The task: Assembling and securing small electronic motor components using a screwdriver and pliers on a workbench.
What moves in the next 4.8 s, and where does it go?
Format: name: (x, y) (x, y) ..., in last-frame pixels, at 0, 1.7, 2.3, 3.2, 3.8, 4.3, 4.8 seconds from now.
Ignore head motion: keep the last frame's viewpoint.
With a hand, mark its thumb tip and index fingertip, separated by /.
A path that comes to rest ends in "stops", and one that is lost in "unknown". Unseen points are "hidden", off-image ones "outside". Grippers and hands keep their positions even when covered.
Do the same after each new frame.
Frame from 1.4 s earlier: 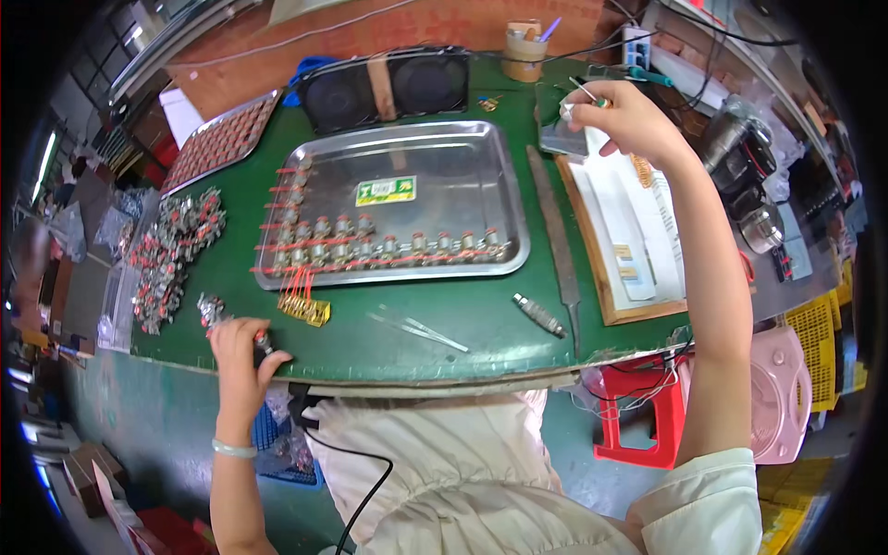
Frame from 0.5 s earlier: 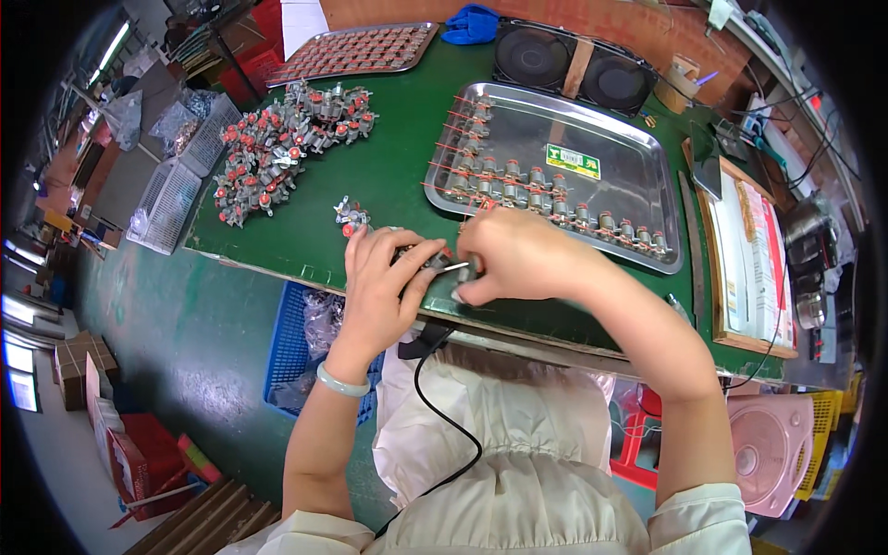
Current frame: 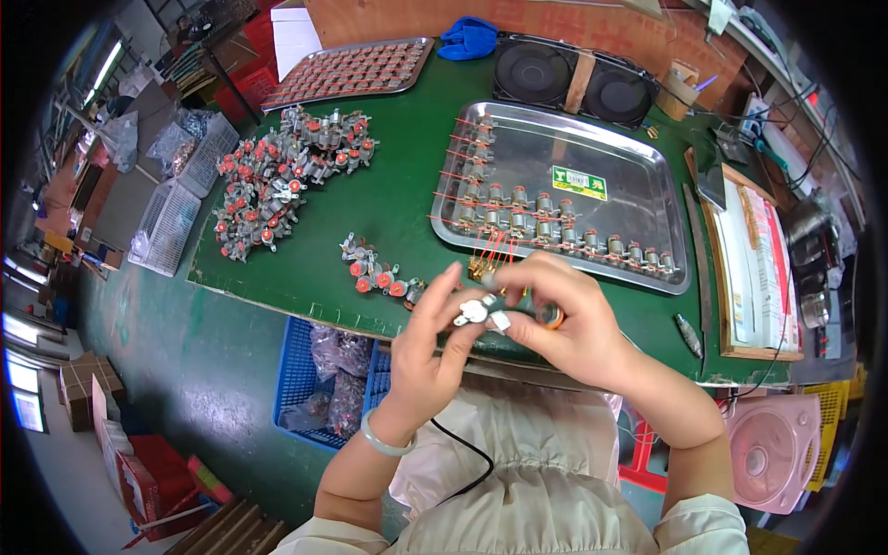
orange-handled screwdriver: (548, 315) (556, 325) (574, 319) (564, 385) (542, 313) (599, 294) (597, 295)
small silver motor with red cap: (479, 311) (516, 296) (525, 302) (521, 353) (442, 312) (513, 310) (536, 304)
left hand: (477, 326)/(454, 274) (510, 307)/(505, 291) (517, 319)/(511, 294) (515, 357)/(508, 346) (431, 312)/(431, 288) (498, 310)/(498, 294) (522, 300)/(519, 286)
right hand: (506, 320)/(501, 287) (545, 313)/(544, 292) (546, 319)/(549, 299) (548, 368)/(541, 346) (534, 308)/(532, 263) (557, 305)/(557, 251) (555, 298)/(552, 258)

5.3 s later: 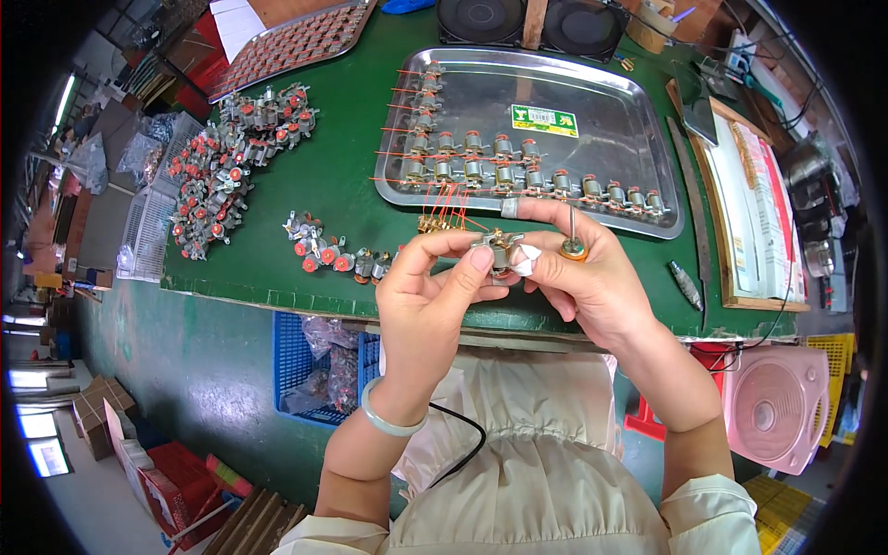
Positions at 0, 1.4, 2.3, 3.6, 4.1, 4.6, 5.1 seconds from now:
orange-handled screwdriver: (573, 250) (543, 282) (555, 282) (611, 216) (581, 193) (571, 193) (565, 193)
small silver motor with red cap: (498, 254) (454, 215) (463, 225) (526, 260) stops
brass bracket with red pointer: (499, 241) (462, 205) (470, 216) (527, 257) stops
left hand: (479, 253)/(476, 238) (438, 227)/(436, 191) (451, 239)/(433, 199) (522, 277)/(522, 242) (525, 278)/(527, 244) stops
right hand: (521, 251)/(517, 212) (539, 297)/(551, 255) (567, 272)/(550, 274) (598, 233)/(610, 166) (576, 205)/(582, 133) (574, 190)/(569, 134) (577, 179)/(569, 132)

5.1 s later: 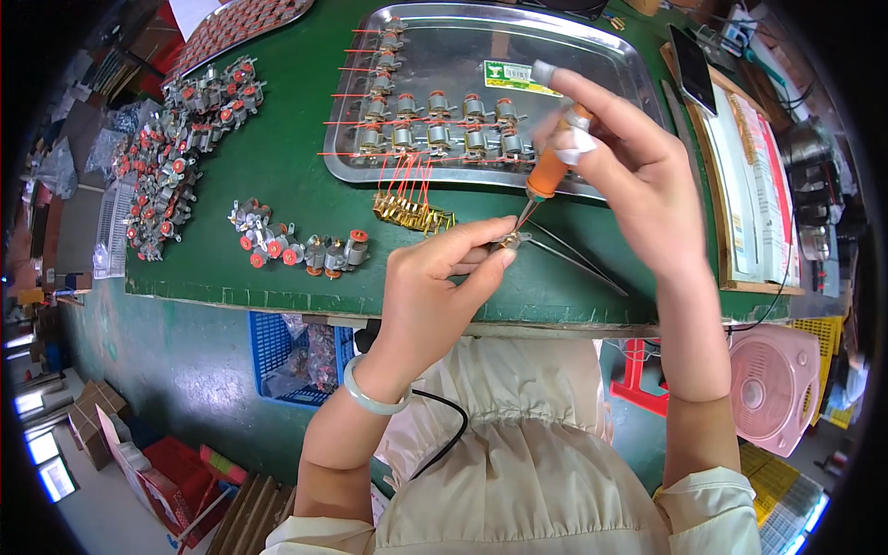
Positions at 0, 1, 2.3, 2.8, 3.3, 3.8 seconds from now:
orange-handled screwdriver: (552, 162) (566, 184) (635, 256) (591, 282) (583, 293) (610, 263)
small silver motor with red cap: (509, 240) (513, 240) (528, 246) (532, 231) (528, 226) (514, 230)
brass bracket with red pointer: (506, 241) (510, 241) (515, 246) (527, 232) (520, 221) (508, 225)
left hand: (504, 259)/(508, 221) (508, 254)/(511, 219) (499, 230)/(526, 214) (517, 239)/(511, 224) (513, 237)/(507, 222) (496, 232)/(498, 212)
right hand: (568, 145)/(558, 89) (533, 151)/(575, 173) (587, 246)/(577, 228) (546, 260)/(547, 237) (544, 254)/(570, 238) (557, 259)/(559, 246)

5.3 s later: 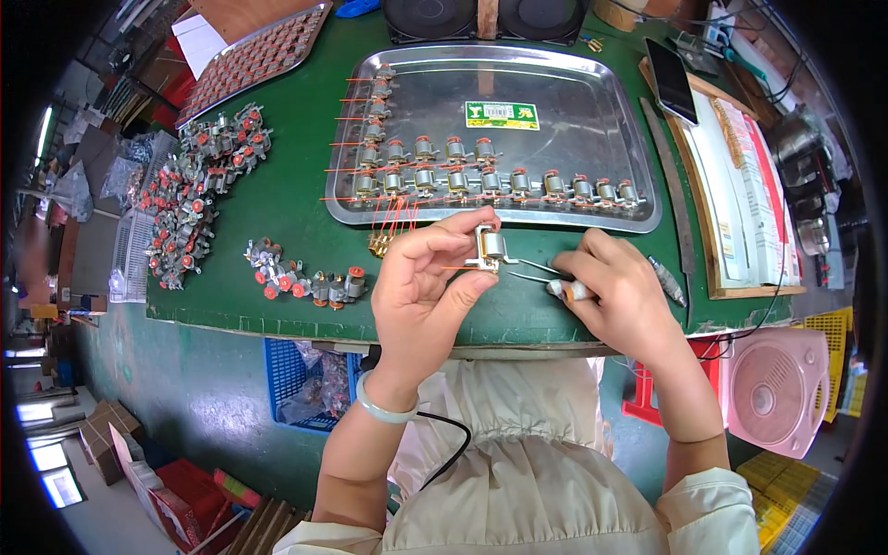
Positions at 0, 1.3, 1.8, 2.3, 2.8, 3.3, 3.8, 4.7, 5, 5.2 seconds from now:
orange-handled screwdriver: (574, 290) hidden (402, 264) (419, 293) (448, 277) (445, 322) (501, 265) (515, 270) (521, 254) (524, 253)
small silver motor with red cap: (490, 246) (515, 152) stops
small silver motor with red cap: (355, 282) (345, 292) (343, 302) (344, 287) (369, 282) (381, 282) (366, 274) (415, 288) (436, 291) (442, 286)
brass bracket with red pointer: (481, 246) (515, 163) stops
metal tweezers: (547, 275) (570, 289) stops
left hand: (492, 279)/(463, 241) (337, 291)/(336, 274) (353, 300)/(341, 263) (374, 296)/(353, 265) (376, 287)/(364, 272) (401, 295)/(387, 265) (373, 287)/(361, 248) (414, 283)/(410, 262) (431, 286)/(430, 265) (434, 280)/(433, 263)
right hand: (572, 289)/(566, 264) (377, 303)/(384, 274) (362, 307)/(378, 284) (393, 295)/(378, 267) (416, 305)/(413, 265) (433, 291)/(407, 262) (481, 270)/(460, 221) (492, 268)/(470, 200) (476, 278)/(471, 215) (474, 278)/(473, 223)

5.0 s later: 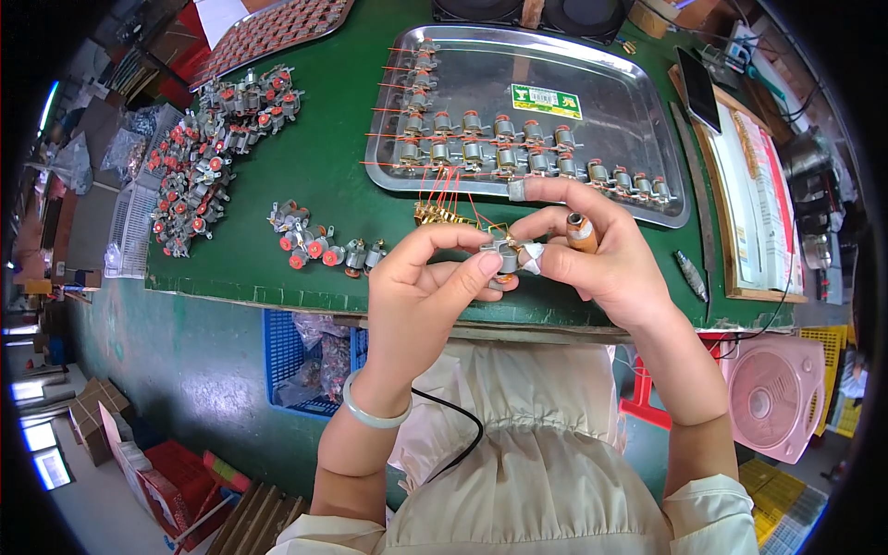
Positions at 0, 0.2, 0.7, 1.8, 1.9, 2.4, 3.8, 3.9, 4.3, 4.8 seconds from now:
orange-handled screwdriver: (580, 233) (582, 232) (606, 240) (566, 273) (563, 268) (564, 278) (659, 227) (639, 206) (611, 204) (597, 201)
small silver motor with red cap: (502, 261) (509, 256) (528, 252) (482, 202) (483, 199) (487, 206) (543, 262) stops
brass bracket with red pointer: (505, 239) (511, 242) (528, 247) (491, 194) (491, 191) (495, 196) (545, 259) stops
left hand: (488, 257)/(485, 237) (493, 251)/(489, 234) (512, 260)/(506, 241) (465, 210)/(464, 175) (467, 209)/(461, 174) (477, 217)/(455, 175) (535, 275)/(536, 235) (539, 282)/(543, 246) stops
right hand: (537, 252)/(528, 191) (536, 251)/(529, 198) (552, 257)/(555, 205) (556, 291)/(563, 247) (557, 291)/(560, 246) (589, 283)/(567, 268) (640, 236)/(658, 170) (632, 219)/(652, 144) (610, 212)/(624, 144) (603, 196)/(604, 134)

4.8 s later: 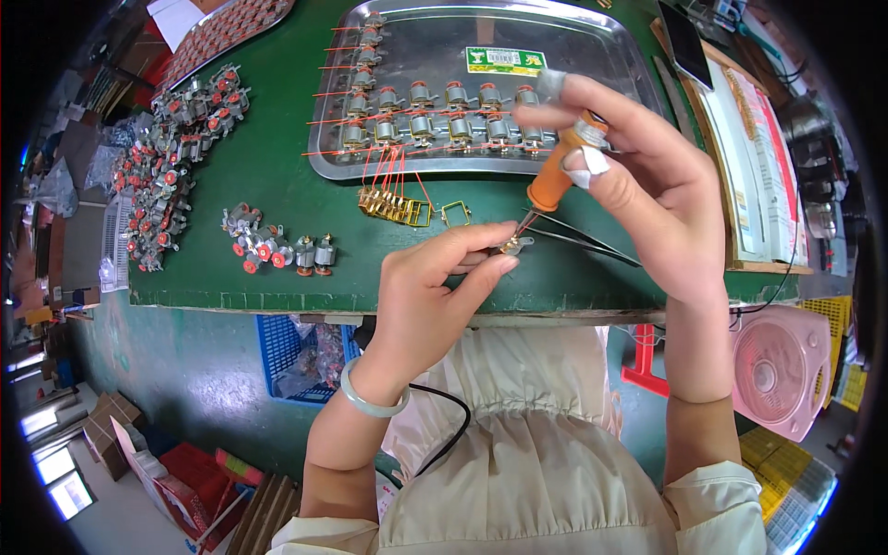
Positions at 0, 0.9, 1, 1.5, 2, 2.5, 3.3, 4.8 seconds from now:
orange-handled screwdriver: (561, 169) (559, 166) (564, 172) (568, 179) (613, 237) (627, 224) (607, 275) (601, 254)
small silver motor with red cap: (512, 246) (515, 241) (514, 241) (513, 240) (508, 234) (521, 243) (479, 187) (498, 202)
brass bracket with red pointer: (509, 246) (511, 242) (510, 243) (511, 242) (502, 234) (509, 244) (491, 182) (488, 204)
left hand: (507, 262)/(508, 228) (511, 262)/(510, 224) (510, 261)/(510, 222) (508, 260)/(510, 223) (476, 221)/(497, 192) (486, 224)/(513, 198) (451, 198)/(460, 156) (454, 201)/(474, 165)
right hand: (566, 164)/(566, 87) (587, 146)/(559, 85) (583, 145)/(561, 81) (536, 148)/(585, 168) (558, 236)/(547, 224) (576, 215)/(564, 200) (601, 288)/(608, 239) (542, 261)/(539, 212)

